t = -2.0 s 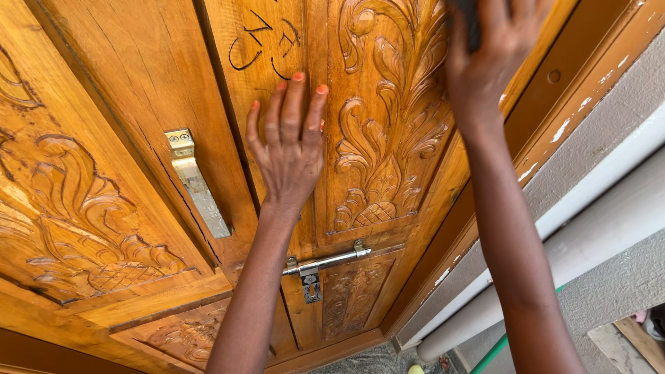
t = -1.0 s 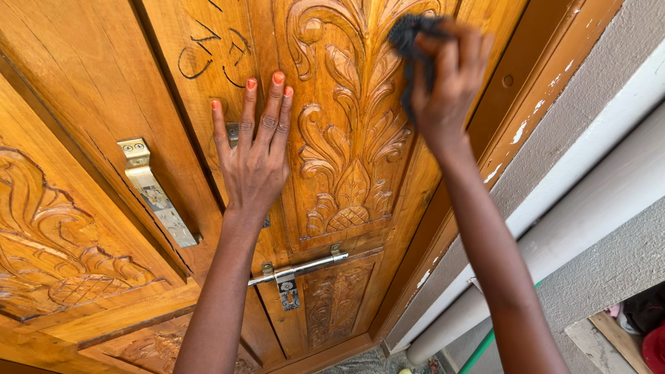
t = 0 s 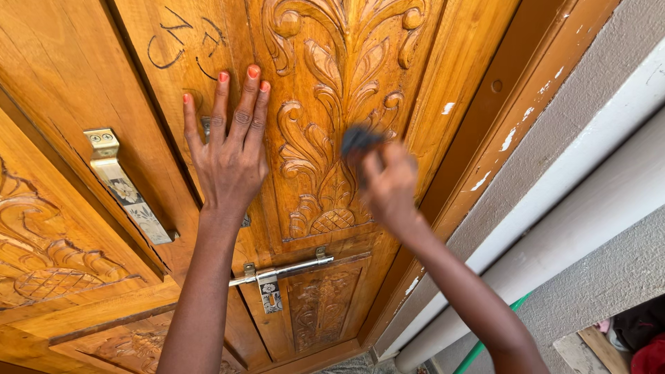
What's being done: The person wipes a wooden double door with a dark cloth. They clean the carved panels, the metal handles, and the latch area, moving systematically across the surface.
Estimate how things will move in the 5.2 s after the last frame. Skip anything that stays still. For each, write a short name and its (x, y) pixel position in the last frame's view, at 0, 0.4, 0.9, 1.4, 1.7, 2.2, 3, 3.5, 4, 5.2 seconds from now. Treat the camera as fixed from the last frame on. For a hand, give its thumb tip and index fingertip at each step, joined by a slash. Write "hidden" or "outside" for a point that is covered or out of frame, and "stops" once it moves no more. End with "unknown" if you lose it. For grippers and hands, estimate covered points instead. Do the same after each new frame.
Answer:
dark grey cloth: (363, 145) (357, 184) (378, 46) (360, 143) (348, 105) outside (107, 97) outside (47, 5) hidden
left hand: (243, 120)/(265, 86) (244, 121)/(264, 85) (241, 123)/(264, 88) (244, 122)/(263, 85) (246, 123)/(259, 85) (234, 140)/(231, 108) (10, 121)/outside outside outside outside
right hand: (366, 166)/(366, 162) (348, 193)/(346, 194) (373, 51)/(379, 37) (331, 162)/(324, 155) (341, 116)/(325, 103) (149, 26)/outside (76, 114)/(64, 109) outside (22, 18)/outside unknown

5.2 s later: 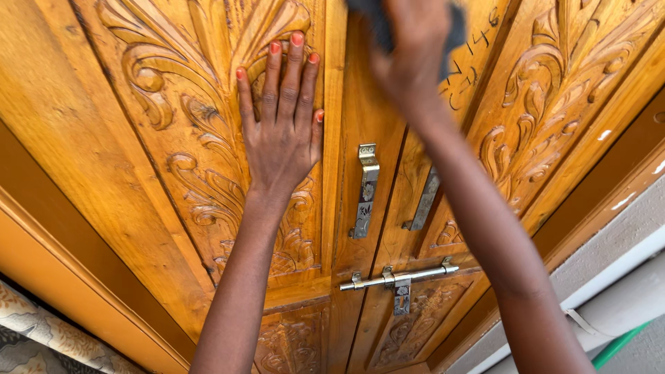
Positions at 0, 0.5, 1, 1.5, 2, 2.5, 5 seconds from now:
dark grey cloth: hidden (383, 131) (376, 58) (371, 48) (361, 114) (365, 57) (310, 50)
left hand: (320, 105)/(311, 56) (315, 104)/(303, 55) (310, 103)/(301, 57) (307, 102)/(301, 57) (304, 104)/(303, 61) (303, 103)/(306, 62) (291, 135)/(247, 91)

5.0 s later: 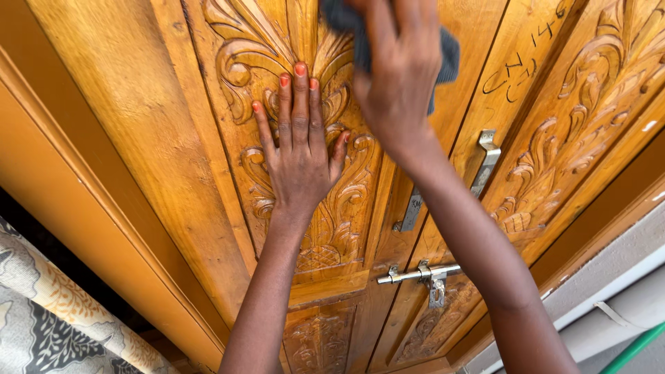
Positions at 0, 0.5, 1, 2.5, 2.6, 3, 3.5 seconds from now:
dark grey cloth: (387, 44) (371, 50) (431, 14) hidden hidden (325, 104) (313, 99)
left hand: (348, 128)/(311, 83) (347, 127)/(309, 82) (347, 125)/(310, 81) (333, 129)/(286, 90) (318, 131)/(282, 96) (250, 125)/(217, 109) (206, 110)/(153, 86)
right hand: (373, 38)/(368, 4) (370, 52)/(351, 24) (391, 26)/outside unknown

